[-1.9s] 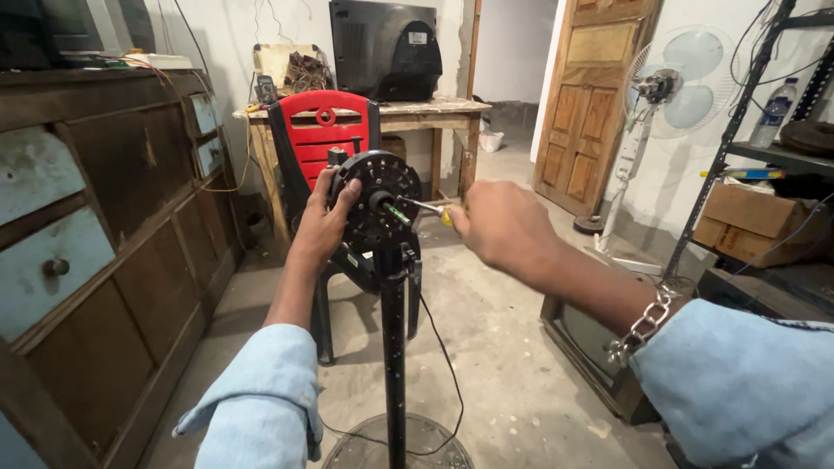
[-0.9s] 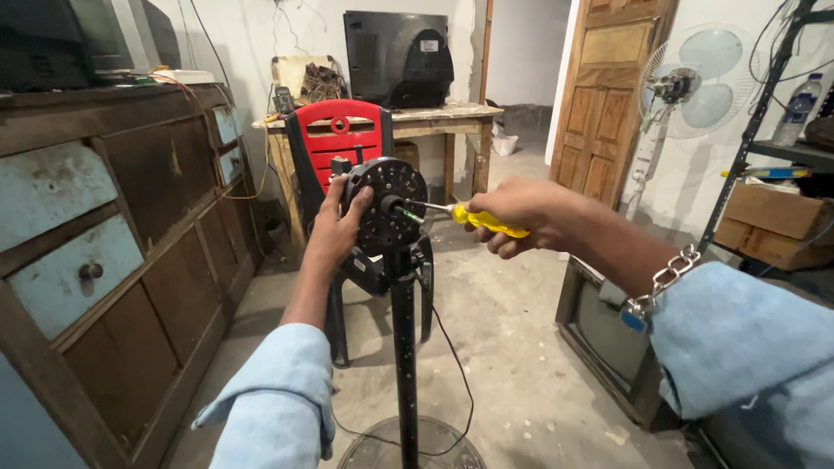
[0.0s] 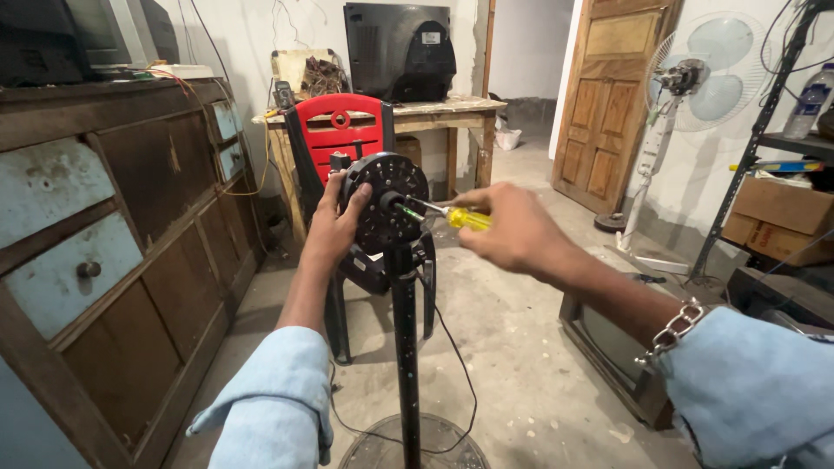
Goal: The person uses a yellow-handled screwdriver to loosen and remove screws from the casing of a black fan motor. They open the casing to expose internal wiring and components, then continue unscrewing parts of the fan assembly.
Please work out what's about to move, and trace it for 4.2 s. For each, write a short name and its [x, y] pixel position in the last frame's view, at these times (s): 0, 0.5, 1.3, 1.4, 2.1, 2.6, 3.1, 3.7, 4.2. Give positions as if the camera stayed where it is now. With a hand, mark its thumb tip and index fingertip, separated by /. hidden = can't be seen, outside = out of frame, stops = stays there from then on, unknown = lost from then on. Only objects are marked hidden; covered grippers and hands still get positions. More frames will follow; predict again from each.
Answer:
yellow-handled screwdriver: [457, 216] [461, 214] [461, 211] [460, 215] [453, 219] [458, 226] [475, 233] [475, 231] [467, 225]
right hand: [466, 232]/[454, 197] [464, 200]/[479, 233] [464, 226]/[483, 219] [471, 229]/[480, 219] [467, 231]/[471, 213] [483, 234]/[483, 221] [476, 250]/[497, 230] [481, 244]/[488, 228] [475, 237]/[476, 216]

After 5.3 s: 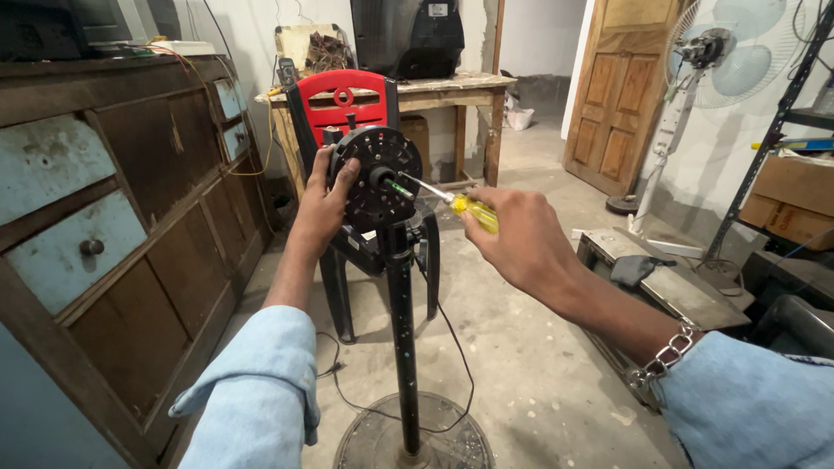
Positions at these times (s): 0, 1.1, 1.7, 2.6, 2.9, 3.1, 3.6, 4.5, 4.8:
yellow-handled screwdriver: [460, 203] [455, 187] [462, 186] [453, 198] [466, 195] [454, 204] [449, 202] [460, 192] [459, 194]
right hand: [469, 218]/[471, 195] [472, 196]/[455, 179] [475, 199]/[459, 181] [453, 220]/[479, 192] [484, 204]/[469, 182] [451, 228]/[481, 202] [471, 218]/[476, 195] [486, 198]/[480, 189] [489, 203]/[482, 191]

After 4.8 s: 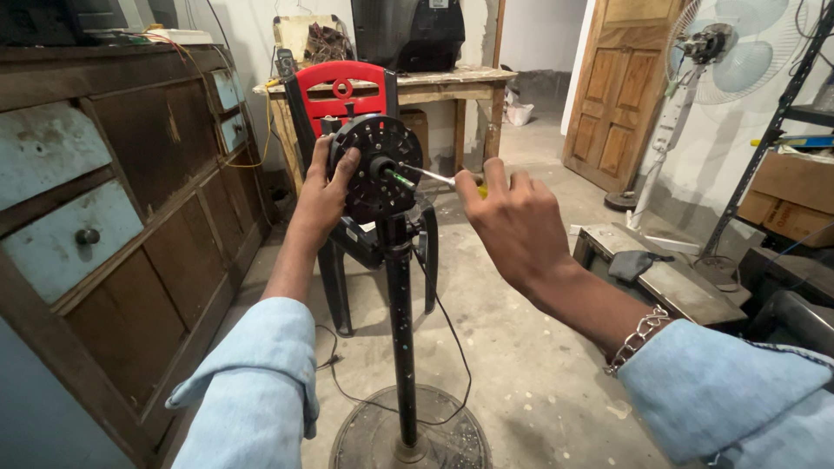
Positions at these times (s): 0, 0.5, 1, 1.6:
right hand: [490, 193]/[483, 180] [468, 222]/[463, 174] [454, 217]/[457, 172] [459, 181]/[483, 164]

